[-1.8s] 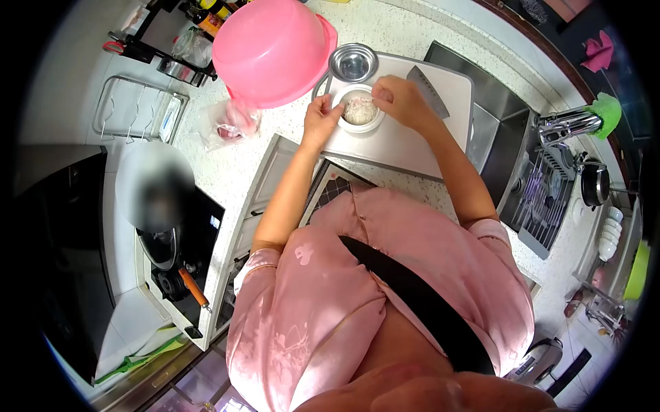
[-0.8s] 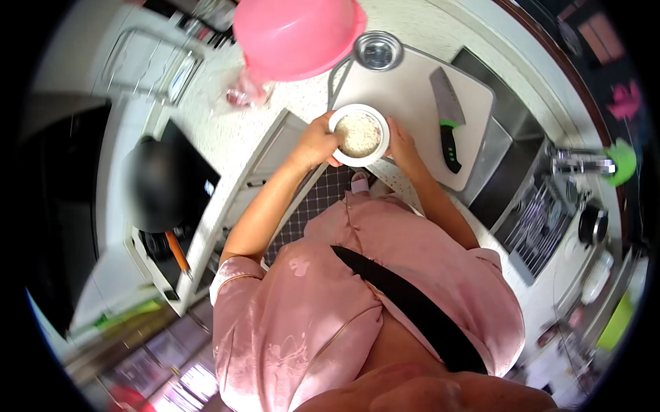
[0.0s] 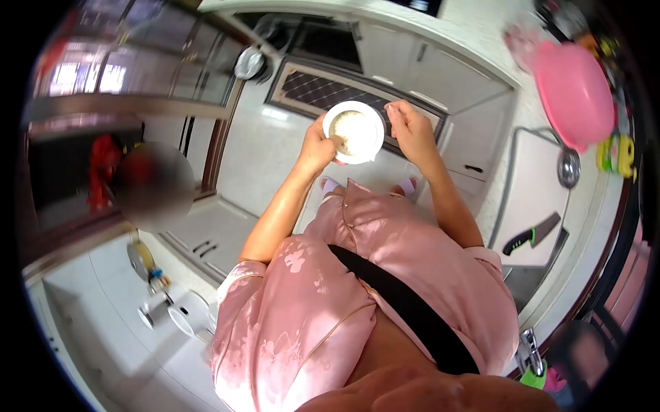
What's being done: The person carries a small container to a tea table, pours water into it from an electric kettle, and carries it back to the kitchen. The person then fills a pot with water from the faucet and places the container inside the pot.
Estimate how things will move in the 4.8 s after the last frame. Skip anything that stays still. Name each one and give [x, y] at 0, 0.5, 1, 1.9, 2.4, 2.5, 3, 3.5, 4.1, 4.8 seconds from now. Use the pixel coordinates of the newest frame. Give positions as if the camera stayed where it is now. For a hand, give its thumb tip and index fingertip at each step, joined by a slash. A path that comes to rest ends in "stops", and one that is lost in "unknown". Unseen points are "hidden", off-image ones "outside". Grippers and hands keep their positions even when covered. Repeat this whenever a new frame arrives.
small white ceramic container: [353, 132] [195, 177] [154, 180] [112, 152] [101, 124] [100, 118] [99, 90] [96, 78] [93, 71] [85, 75]
left hand: [342, 139]/[345, 118] [191, 189]/[184, 172] [154, 188]/[151, 183] [111, 158]/[111, 154] [99, 128]/[100, 125] [99, 122]/[99, 119] [98, 93]/[99, 89] [90, 82]/[93, 84] [89, 80]/[91, 82] [84, 76]/[88, 79]
right hand: [391, 110]/[390, 112] [191, 163]/[196, 157] [147, 166]/[151, 163] [113, 135]/[116, 135] [96, 115]/[99, 113] [95, 110]/[97, 108] [98, 86]/[100, 84] [96, 74]/[97, 73] [93, 67]/[94, 67] [86, 72]/[86, 72]

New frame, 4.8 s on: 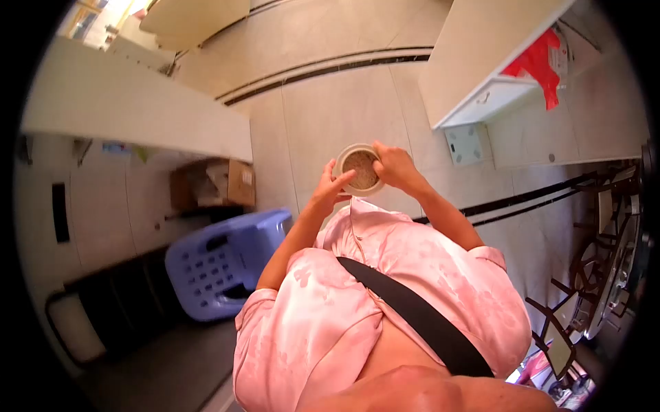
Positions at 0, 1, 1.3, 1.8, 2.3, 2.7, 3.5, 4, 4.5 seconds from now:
small white ceramic container: [360, 170] outside outside outside outside outside outside outside outside
left hand: [352, 173]/[334, 162] outside outside outside outside outside outside outside outside
right hand: [378, 163]/[376, 155] outside outside outside outside outside outside outside outside

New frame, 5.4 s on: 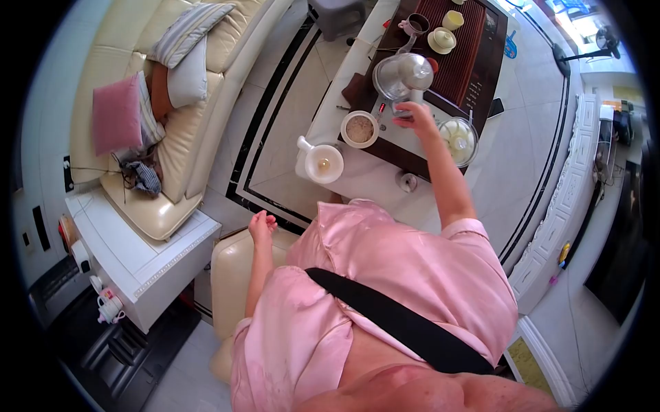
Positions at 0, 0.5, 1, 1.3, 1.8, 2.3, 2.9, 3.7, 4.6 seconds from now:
glass electric kettle: [402, 77] [419, 136] [405, 172] [405, 172] [407, 176] [412, 172] [415, 176] stops
left hand: [262, 210]/[265, 211] [269, 190]/[271, 191] [280, 189]/[283, 189] [279, 193]/[280, 193] [277, 190]/[278, 190] [280, 186]/[282, 186] [324, 172]/[325, 173] [336, 176]/[338, 177] [339, 178]/[340, 180]
right hand: [403, 104]/[400, 104] [435, 171]/[437, 166] [423, 196]/[427, 193] [422, 194]/[428, 193] [427, 197]/[434, 193] [431, 194]/[438, 189] [434, 198]/[440, 192] [434, 200]/[440, 193] [436, 196]/[443, 188]

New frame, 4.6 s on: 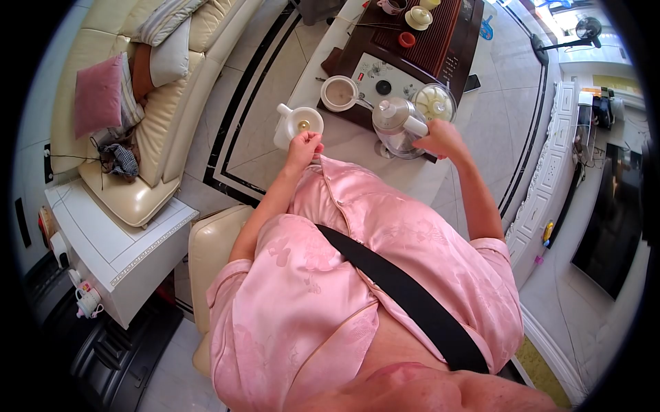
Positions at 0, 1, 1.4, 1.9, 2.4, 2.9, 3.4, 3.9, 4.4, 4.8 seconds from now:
right hand: [419, 144]/[425, 139] [421, 138]/[428, 135] [419, 139]/[427, 134] [420, 138]/[427, 134] [421, 140]/[426, 134] [420, 139]/[422, 135] [422, 141]/[423, 137] [413, 140]/[418, 133] stops

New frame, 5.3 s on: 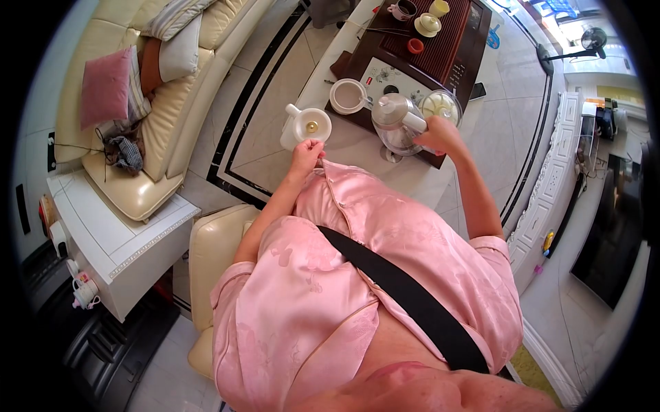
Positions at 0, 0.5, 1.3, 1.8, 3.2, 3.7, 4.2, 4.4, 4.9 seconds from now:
small white ceramic container: [348, 97] [348, 97] [348, 97] [348, 97] [348, 97] [348, 97] [344, 96] [344, 96] [373, 90]
glass electric kettle: [398, 123] [397, 123] [399, 123] [399, 122] [380, 52] stops
left hand: [322, 143]/[324, 145] [322, 145]/[323, 147] [322, 146]/[324, 147] [322, 145]/[324, 147] [287, 133]/[289, 135] [299, 126]/[301, 128] [288, 142]/[291, 143] [290, 144]/[293, 145] [334, 112]/[342, 117]
right hand: [420, 141]/[424, 137] [418, 139]/[422, 134] [419, 138]/[425, 134] [418, 139]/[425, 134] [377, 72]/[382, 75] [350, 112]/[354, 72] [344, 115]/[337, 79] [344, 112]/[336, 79] [379, 107]/[367, 66]

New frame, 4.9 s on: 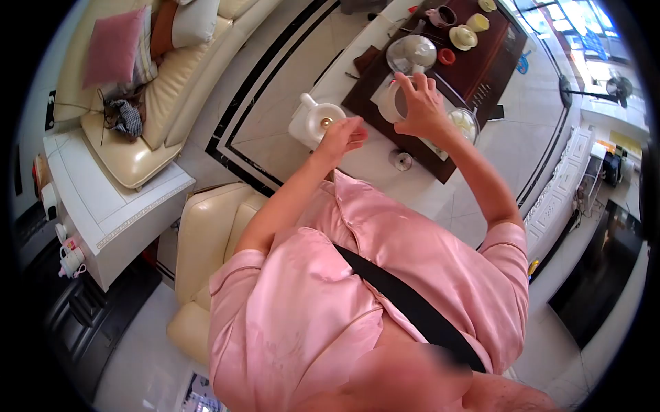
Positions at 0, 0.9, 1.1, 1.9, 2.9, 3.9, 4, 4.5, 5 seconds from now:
small white ceramic container: [402, 102] [492, 245] [499, 278] [488, 359] [394, 407] outside outside outside hidden
left hand: [356, 117]/[362, 122] [494, 208]/[510, 226] [513, 256]/[514, 263] [497, 351]/[491, 358] [397, 406]/[390, 406] outside outside outside unknown
right hand: [405, 122]/[401, 76] [489, 276]/[522, 244] [491, 303]/[524, 281] [481, 366]/[499, 372] [396, 408]/outside outside outside [278, 382]/[277, 378] [252, 394]/[250, 392]

